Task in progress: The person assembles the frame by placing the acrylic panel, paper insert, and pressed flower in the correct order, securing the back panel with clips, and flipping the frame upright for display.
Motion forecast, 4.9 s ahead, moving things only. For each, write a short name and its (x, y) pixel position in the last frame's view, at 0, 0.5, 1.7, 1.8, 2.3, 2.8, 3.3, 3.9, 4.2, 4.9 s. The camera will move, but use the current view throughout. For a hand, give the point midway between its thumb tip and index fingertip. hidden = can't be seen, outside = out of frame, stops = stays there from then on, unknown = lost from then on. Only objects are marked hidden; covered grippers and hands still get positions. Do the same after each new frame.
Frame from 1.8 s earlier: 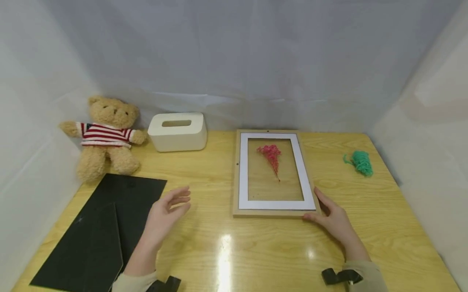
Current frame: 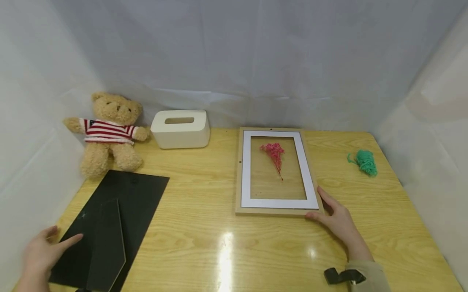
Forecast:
black back panel with stand: (107, 225) (107, 226) (158, 214) (162, 212) (193, 208) (200, 208) (199, 207) (197, 204) stops
left hand: (66, 227) (68, 228) (123, 219) (127, 218) (157, 209) (163, 206) (161, 201) (159, 197) (162, 199) (164, 198)

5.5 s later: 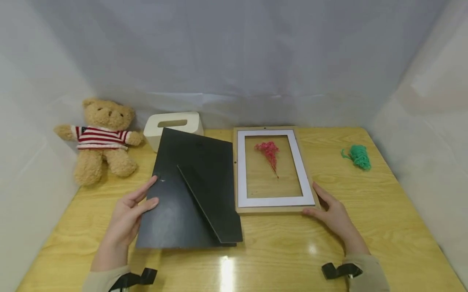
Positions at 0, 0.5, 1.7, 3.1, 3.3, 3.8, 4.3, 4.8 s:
black back panel with stand: (192, 188) (237, 169) (270, 164) stops
left hand: (155, 186) (200, 171) (238, 163) (240, 170) (243, 171) (236, 172) (234, 174) (234, 175)
right hand: (301, 194) (301, 195) (299, 193) (300, 193) (301, 194) (298, 190) (293, 184) (304, 181)

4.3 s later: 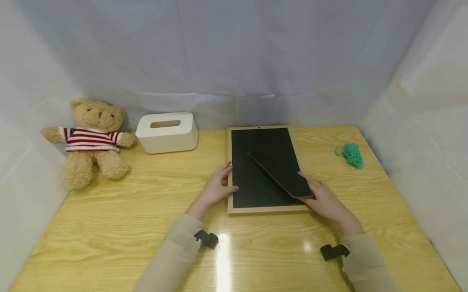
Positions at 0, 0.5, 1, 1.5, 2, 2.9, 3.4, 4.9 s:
right hand: (288, 183) (298, 180) (298, 183) (298, 183) (297, 184) (291, 184) (294, 182) (294, 191)

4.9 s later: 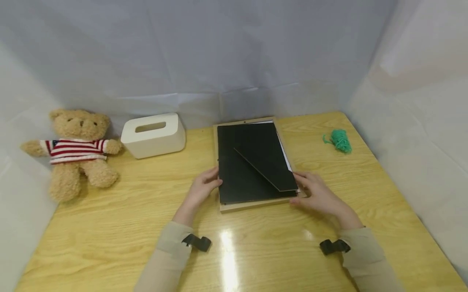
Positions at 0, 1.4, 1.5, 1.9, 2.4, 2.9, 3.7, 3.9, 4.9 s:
left hand: (215, 172) (222, 176) (222, 176) (224, 178) (224, 178) (224, 178) (224, 179) (223, 179) (223, 186)
right hand: (284, 183) (280, 175) (280, 174) (283, 173) (283, 175) (287, 176) (286, 181) (287, 181) (290, 197)

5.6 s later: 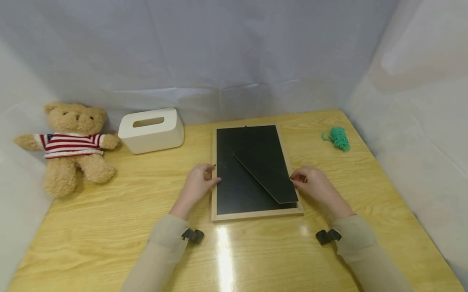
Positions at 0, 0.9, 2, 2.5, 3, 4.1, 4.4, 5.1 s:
right hand: (284, 180) (284, 180) (284, 179) (283, 179) (282, 169) (281, 169) (281, 162) (271, 139)

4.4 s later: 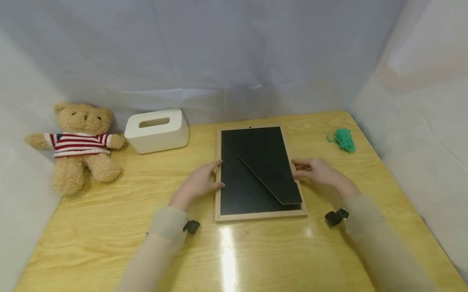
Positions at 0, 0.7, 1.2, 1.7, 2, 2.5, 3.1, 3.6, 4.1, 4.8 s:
left hand: (217, 171) (214, 174) (214, 173) (214, 173) (214, 173) (214, 175) (215, 179) (221, 187) stops
right hand: (285, 164) (275, 139) (275, 140) (273, 141) (274, 141) (277, 163) (253, 204) (242, 207) (274, 194) (277, 199)

